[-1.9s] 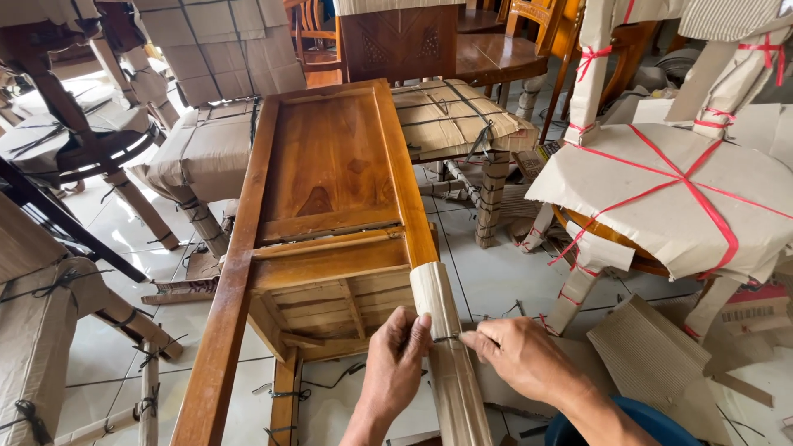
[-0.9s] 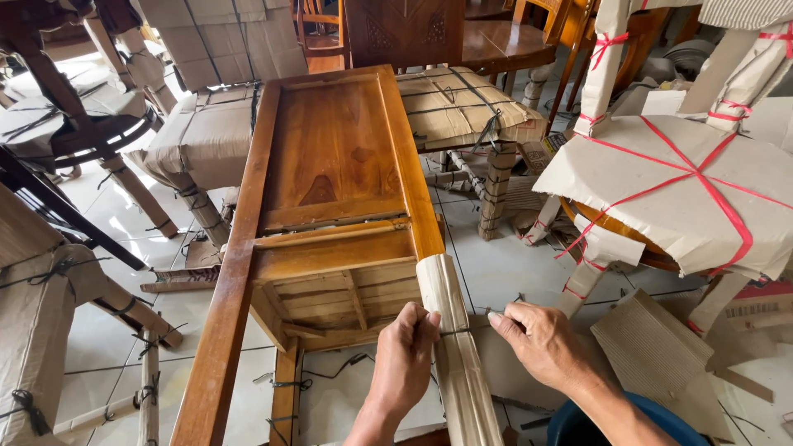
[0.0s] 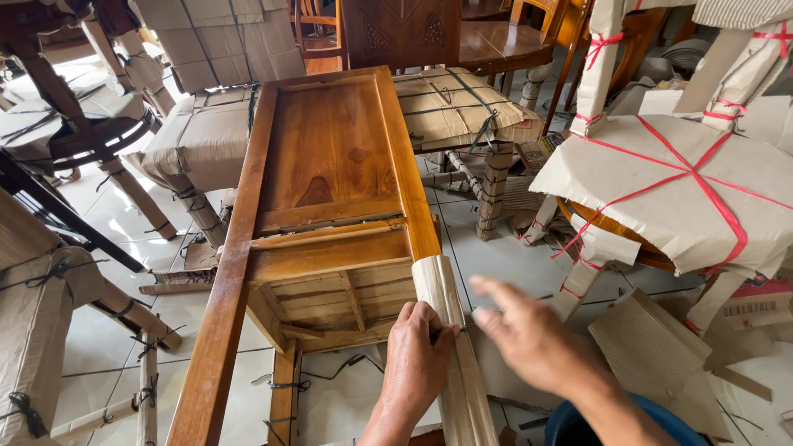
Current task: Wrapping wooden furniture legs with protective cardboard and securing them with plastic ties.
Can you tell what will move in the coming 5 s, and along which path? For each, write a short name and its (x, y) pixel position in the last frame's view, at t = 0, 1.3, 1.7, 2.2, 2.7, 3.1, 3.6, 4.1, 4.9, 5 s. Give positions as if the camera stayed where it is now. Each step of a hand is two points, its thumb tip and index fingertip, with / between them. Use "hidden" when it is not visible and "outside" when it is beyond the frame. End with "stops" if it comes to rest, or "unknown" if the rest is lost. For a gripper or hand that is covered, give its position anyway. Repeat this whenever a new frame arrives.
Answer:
black plastic tie: (456, 330) (447, 336) (443, 337) (443, 334) (440, 328) (442, 331) (442, 329) stops
left hand: (453, 331)/(436, 339) (454, 340)/(452, 358) (435, 340)/(438, 345) (433, 337)/(437, 341) (433, 338)/(434, 337) (440, 337)/(438, 339) (433, 340)/(433, 324) (431, 321)/(427, 307) (433, 311)/(424, 303) (447, 312)/(445, 313)
right hand: (481, 312)/(476, 279) (466, 359)/(433, 335) (469, 339)/(446, 336) (467, 334)/(451, 339) (468, 335)/(451, 338) (465, 332)/(449, 329) (457, 333)/(450, 330) (456, 329)/(460, 338) (474, 317)/(463, 316) (475, 317)/(462, 317)

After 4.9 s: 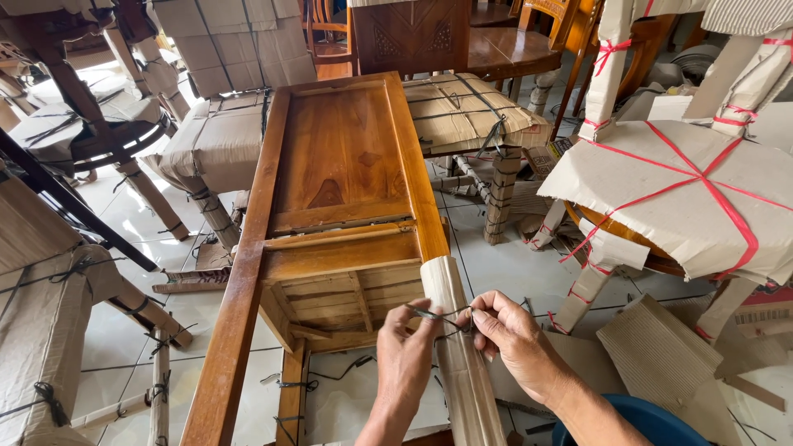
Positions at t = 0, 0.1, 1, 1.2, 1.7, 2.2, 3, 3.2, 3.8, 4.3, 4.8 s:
black plastic tie: (449, 321) (446, 325) (448, 332) (460, 331) (463, 330) (461, 333) (453, 326) (446, 332) (457, 333) (462, 331) (456, 335)
left hand: (438, 311)/(430, 304) (452, 312)/(451, 313) (433, 329)/(429, 304) (436, 316)/(431, 307) (462, 340)/(462, 328) (450, 348)/(462, 333) (427, 317)/(442, 325) (407, 320)/(422, 330) (420, 308)/(433, 322) (433, 312)/(441, 329) (419, 310)/(428, 329)
right hand: (479, 317)/(468, 317) (480, 317)/(467, 318) (464, 331)/(467, 341) (494, 316)/(477, 330) (477, 326)/(461, 338) (469, 305)/(480, 320) (516, 288)/(508, 299) (505, 293)/(505, 306) (475, 333)/(493, 350) (478, 328)/(492, 349) (477, 322)/(508, 342)

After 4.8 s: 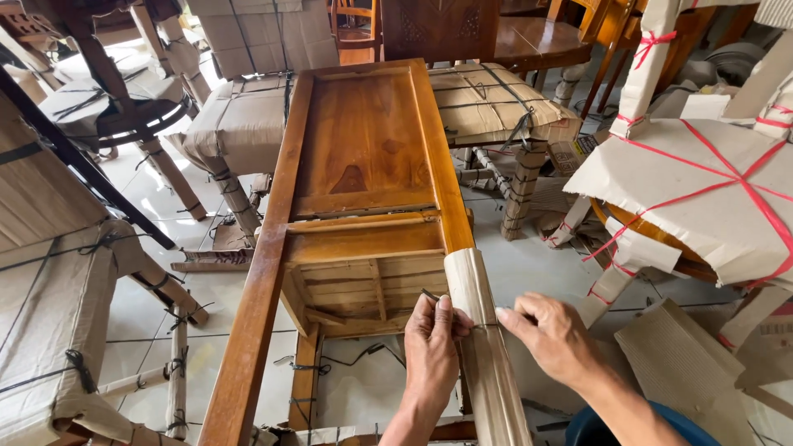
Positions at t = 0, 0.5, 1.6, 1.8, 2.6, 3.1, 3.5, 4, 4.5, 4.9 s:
black plastic tie: (481, 326) (494, 325) (500, 310) (495, 312) (483, 304) (491, 318) (484, 320) (488, 319) (481, 320) (475, 320)
left hand: (446, 298)/(453, 318) (483, 300)/(481, 322) (491, 313)/(492, 319) (488, 309)/(491, 315) (481, 307)/(477, 294) (481, 334)/(464, 271) (475, 325)/(469, 295) (475, 326)/(485, 318) (476, 325)/(481, 319) (439, 334)/(449, 326)
right hand: (503, 314)/(533, 336) (518, 317)/(531, 343) (535, 307)/(518, 298) (504, 325)/(495, 301) (495, 321)/(493, 306) (503, 318)/(497, 310) (499, 321)/(498, 324) (496, 313)/(493, 322) (495, 314)/(495, 325) (519, 321)/(517, 326)

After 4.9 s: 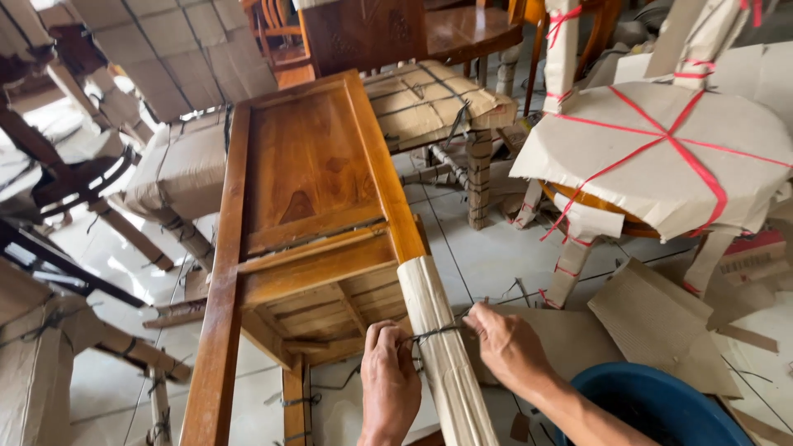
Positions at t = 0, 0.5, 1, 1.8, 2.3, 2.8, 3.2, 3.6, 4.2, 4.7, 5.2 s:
black plastic tie: hidden hidden hidden hidden hidden hidden (724, 402) (723, 403) outside outside outside
left hand: (400, 353)/(407, 344) (428, 363)/(399, 336) (457, 382)/(418, 340) (459, 322)/(411, 306) (463, 319)/(433, 306) (456, 316)/(427, 302) (460, 319)/(428, 303) (464, 314)/(431, 307) (457, 321)/(424, 311) (458, 320)/(428, 306) (456, 321)/(423, 312)
right hand: (477, 324)/(476, 329) (463, 333)/(464, 314) (460, 359)/(456, 330) (470, 360)/(463, 339) (652, 394)/(648, 399) outside (711, 394)/(712, 398) (728, 399)/(727, 402) outside outside outside

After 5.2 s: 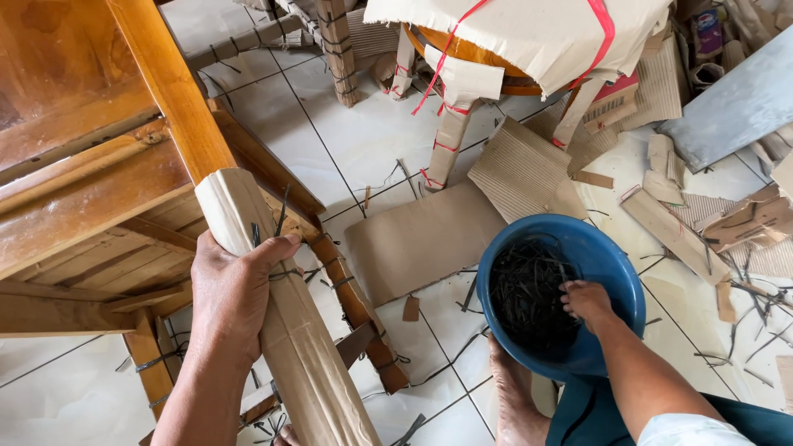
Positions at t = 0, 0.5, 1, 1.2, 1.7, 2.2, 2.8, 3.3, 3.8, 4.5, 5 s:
black plastic tie: (567, 291) (576, 286) (646, 261) (618, 175) (167, 186) (213, 192) (244, 188) (235, 188) (227, 200) (229, 153) (214, 144)
left hand: (290, 242)/(245, 235) (284, 244)/(243, 228) (290, 236)/(244, 221) (270, 223)/(237, 217) (242, 233)/(226, 219) (142, 202)/(181, 184) (272, 262)/(290, 271) unknown
right hand: (566, 280)/(563, 284) (572, 272)/(571, 274) (685, 258)/(673, 269) (653, 167)/(640, 191) (249, 178)/(250, 201) (260, 188)/(277, 208) (280, 225)/(271, 232) (262, 194)/(254, 212) (265, 210)/(251, 233) (256, 116)/(269, 152) (277, 138)/(296, 166)

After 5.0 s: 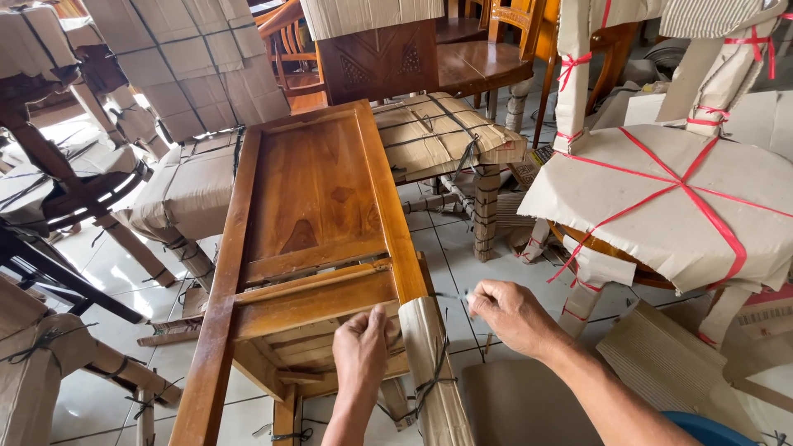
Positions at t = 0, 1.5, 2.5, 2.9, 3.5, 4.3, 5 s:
black plastic tie: (436, 297) (441, 300) (416, 305) (410, 316) (420, 316) (427, 317) (418, 319)
left hand: (380, 308)/(395, 332) (427, 319)/(432, 306) (415, 298)/(409, 325) (394, 301)/(379, 286) (425, 320)/(421, 336) (395, 330)/(396, 344) (398, 319)/(403, 331)
right hand: (474, 301)/(480, 320) (441, 301)/(444, 303) (429, 324)/(423, 290) (438, 320)/(422, 316) (436, 320)/(427, 318) (463, 296)/(475, 317) (451, 272)/(448, 284)

